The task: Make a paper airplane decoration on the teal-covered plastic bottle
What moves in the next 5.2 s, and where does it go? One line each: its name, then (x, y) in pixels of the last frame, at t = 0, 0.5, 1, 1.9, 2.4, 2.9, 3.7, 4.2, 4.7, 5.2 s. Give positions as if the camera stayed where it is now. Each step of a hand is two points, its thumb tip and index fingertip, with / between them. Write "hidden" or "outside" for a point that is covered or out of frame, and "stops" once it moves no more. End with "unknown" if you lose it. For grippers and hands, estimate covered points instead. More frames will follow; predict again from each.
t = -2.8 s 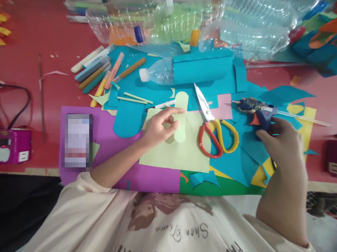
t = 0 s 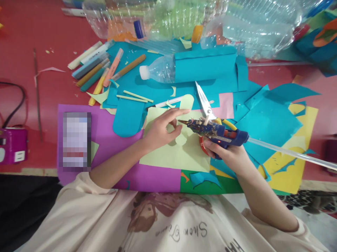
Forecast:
blue hot glue gun: (217, 133) (219, 133) (222, 133) (226, 134) (263, 115) (265, 110) stops
small light green rounded paper cutout: (184, 116) (184, 117) (184, 118) (183, 119) (183, 119) (182, 116) (175, 107) (182, 115) (184, 121) (184, 121)
left hand: (179, 125)/(190, 114) (179, 125)/(190, 114) (179, 125)/(190, 114) (179, 125)/(189, 113) (180, 125)/(190, 113) (180, 123)/(189, 111) (174, 116)/(174, 93) (178, 119)/(185, 104) (177, 122)/(192, 110) (177, 122)/(193, 110)

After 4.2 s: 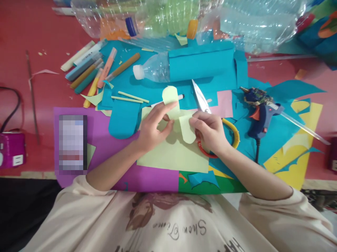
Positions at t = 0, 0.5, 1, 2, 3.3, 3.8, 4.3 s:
small light green rounded paper cutout: (178, 116) (180, 121) (180, 122) (182, 122) (177, 117) (180, 119) (179, 121)
left hand: (173, 120)/(180, 105) (173, 123)/(187, 111) (173, 123)/(188, 111) (173, 123)/(190, 111) (171, 120)/(183, 105) (173, 122)/(186, 107) (161, 110)/(169, 110)
right hand: (187, 119)/(191, 129) (182, 121)/(189, 135) (182, 121)/(189, 134) (184, 119)/(193, 132) (179, 122)/(187, 131) (181, 119)/(185, 128) (189, 120)/(189, 126)

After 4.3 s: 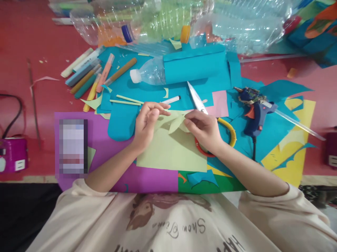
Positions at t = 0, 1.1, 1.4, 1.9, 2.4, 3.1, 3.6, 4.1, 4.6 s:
small light green rounded paper cutout: (176, 122) (182, 130) (182, 131) (181, 131) (181, 131) (170, 128) (175, 128) stops
left hand: (158, 112)/(165, 111) (177, 126)/(177, 123) (177, 125)/(176, 125) (177, 126)/(176, 126) (177, 126)/(173, 125) (172, 119)/(164, 109) (178, 127)/(174, 125) (179, 127)/(173, 130) (176, 127)/(173, 130)
right hand: (185, 121)/(186, 126) (183, 125)/(182, 131) (184, 126)/(182, 132) (183, 127)/(182, 133) (181, 126)/(178, 131) (175, 133)/(180, 132) (179, 125)/(181, 130) (178, 126)/(178, 131) (176, 128)/(176, 133)

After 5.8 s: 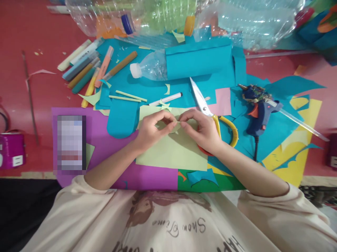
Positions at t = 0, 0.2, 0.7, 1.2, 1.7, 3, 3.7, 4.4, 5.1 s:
small light green rounded paper cutout: (177, 126) (175, 128) (175, 132) (175, 132) (173, 128) (173, 120) (144, 98) (142, 97) (142, 97)
light green paper sheet: (172, 143) (172, 143) (172, 143) (172, 143) (172, 143) (172, 143) (172, 143) (153, 130) (157, 147)
left hand: (182, 124)/(175, 126) (178, 121)/(173, 125) (169, 116)/(166, 109) (179, 125)/(174, 107) (176, 120)/(168, 105) (176, 115)/(165, 122) (144, 92)/(135, 102) (125, 112)/(111, 112) (142, 114)/(143, 116)
right hand: (181, 122)/(180, 126) (179, 123)/(180, 128) (179, 125)/(181, 130) (181, 122)/(180, 127) (197, 109)/(194, 127) (191, 109)/(188, 115) (188, 113)/(187, 119) (195, 132)/(197, 137) (205, 155)/(209, 164)

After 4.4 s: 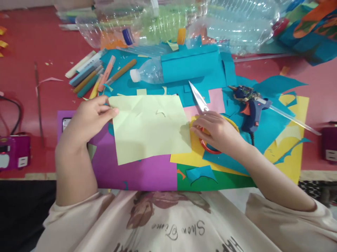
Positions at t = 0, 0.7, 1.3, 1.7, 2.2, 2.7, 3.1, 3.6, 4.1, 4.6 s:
light green paper sheet: (151, 127) (155, 144) (167, 142) (171, 147) (170, 145) (171, 147) stops
left hand: (125, 111)/(113, 113) (141, 114)/(143, 116) (182, 153)/(189, 136) (177, 162)/(188, 145) (177, 157)/(188, 140) (178, 154)/(187, 138) (178, 155)/(183, 131) (178, 154)/(185, 143) (179, 153)/(180, 130) (179, 153)/(179, 129)
right hand: (191, 129)/(193, 134) (201, 150)/(206, 158) (194, 123)/(201, 126) (195, 124)/(195, 123) (186, 114)/(174, 113) (186, 129)/(174, 128) (193, 121)/(179, 120) (192, 128)/(179, 126) (188, 135)/(178, 130) (184, 140)/(177, 131)

